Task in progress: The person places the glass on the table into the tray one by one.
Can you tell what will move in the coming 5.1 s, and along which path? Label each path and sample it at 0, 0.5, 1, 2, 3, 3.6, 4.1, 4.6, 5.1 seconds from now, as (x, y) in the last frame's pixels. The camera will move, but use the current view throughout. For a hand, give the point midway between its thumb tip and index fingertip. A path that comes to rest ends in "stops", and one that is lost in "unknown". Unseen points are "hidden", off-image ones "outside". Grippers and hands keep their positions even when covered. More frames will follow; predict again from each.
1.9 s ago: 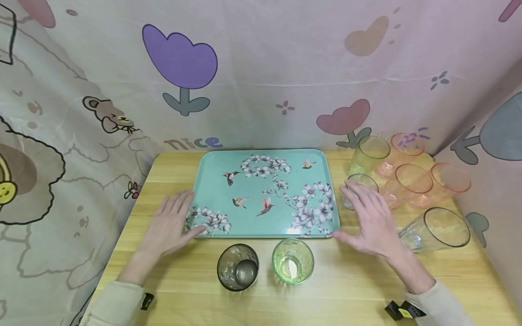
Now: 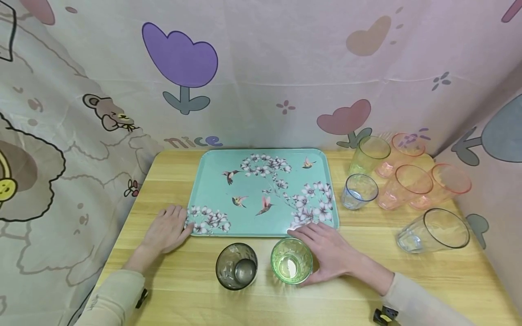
green transparent glass: (291, 262) (290, 262) (288, 265) (282, 258) (265, 201) (247, 183) (235, 173) (224, 165) (222, 158)
right hand: (289, 261) (285, 266) (286, 269) (286, 258) (264, 208) (245, 192) (232, 182) (225, 178) (220, 168)

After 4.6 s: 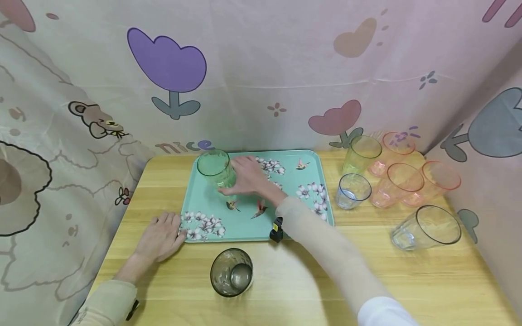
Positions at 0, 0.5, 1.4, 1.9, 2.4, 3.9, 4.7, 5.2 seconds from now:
green transparent glass: (217, 169) (214, 161) (209, 157) stops
right hand: (218, 182) (213, 172) (209, 164) (212, 164) (220, 163) (252, 220) (245, 262) (237, 272)

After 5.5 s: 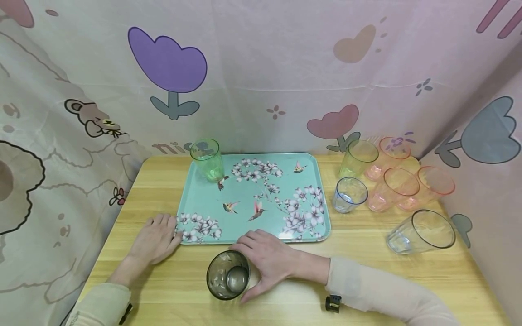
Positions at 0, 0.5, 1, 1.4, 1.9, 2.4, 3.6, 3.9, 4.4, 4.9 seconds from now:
dark smoky gray glass: (228, 275) (228, 278) (230, 278) (234, 275) (238, 267) (238, 256) (222, 212) (214, 208) (206, 202) (201, 199)
right hand: (231, 278) (228, 283) (231, 282) (237, 276) (244, 267) (244, 256) (221, 218) (213, 214) (205, 208) (199, 203)

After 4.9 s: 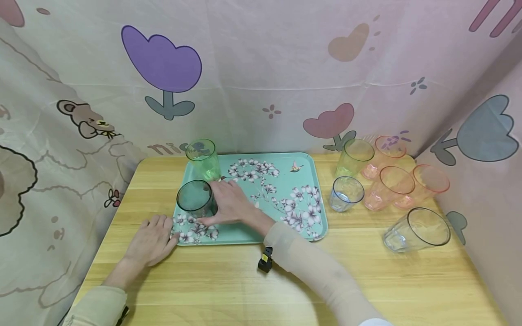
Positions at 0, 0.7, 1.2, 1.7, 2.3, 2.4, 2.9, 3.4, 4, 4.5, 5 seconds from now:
right hand: (195, 204) (191, 203) (198, 199) (217, 193) (254, 192) (261, 192) (300, 190) (335, 200) (347, 204) (345, 204) (345, 199)

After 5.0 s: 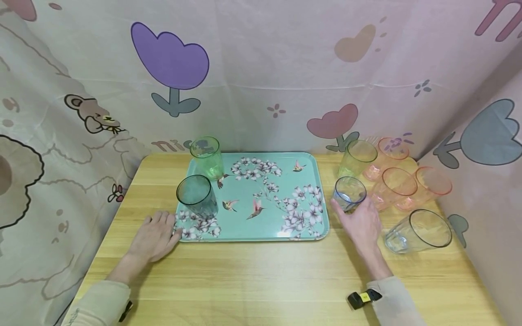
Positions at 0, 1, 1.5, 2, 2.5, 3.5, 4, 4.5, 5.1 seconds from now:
small blue glass: (348, 194) (336, 197) (323, 197) (306, 187) (291, 174) (255, 162) (248, 158) (243, 160) (244, 163)
right hand: (347, 199) (336, 204) (327, 203) (309, 192) (292, 182) (253, 166) (244, 162) (239, 164) (239, 166)

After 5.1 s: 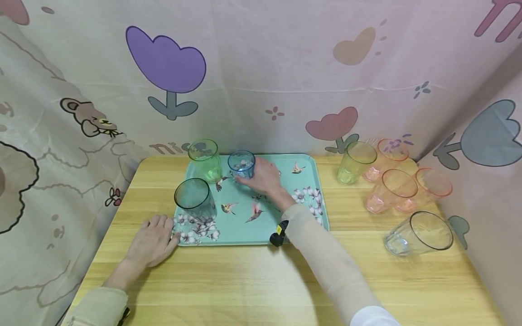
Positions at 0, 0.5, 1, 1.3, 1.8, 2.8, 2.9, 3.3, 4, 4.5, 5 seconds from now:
right hand: (238, 169) (236, 170) (241, 166) (250, 162) (256, 162) (291, 180) (300, 180) (336, 186) (406, 210) (430, 220) (433, 230)

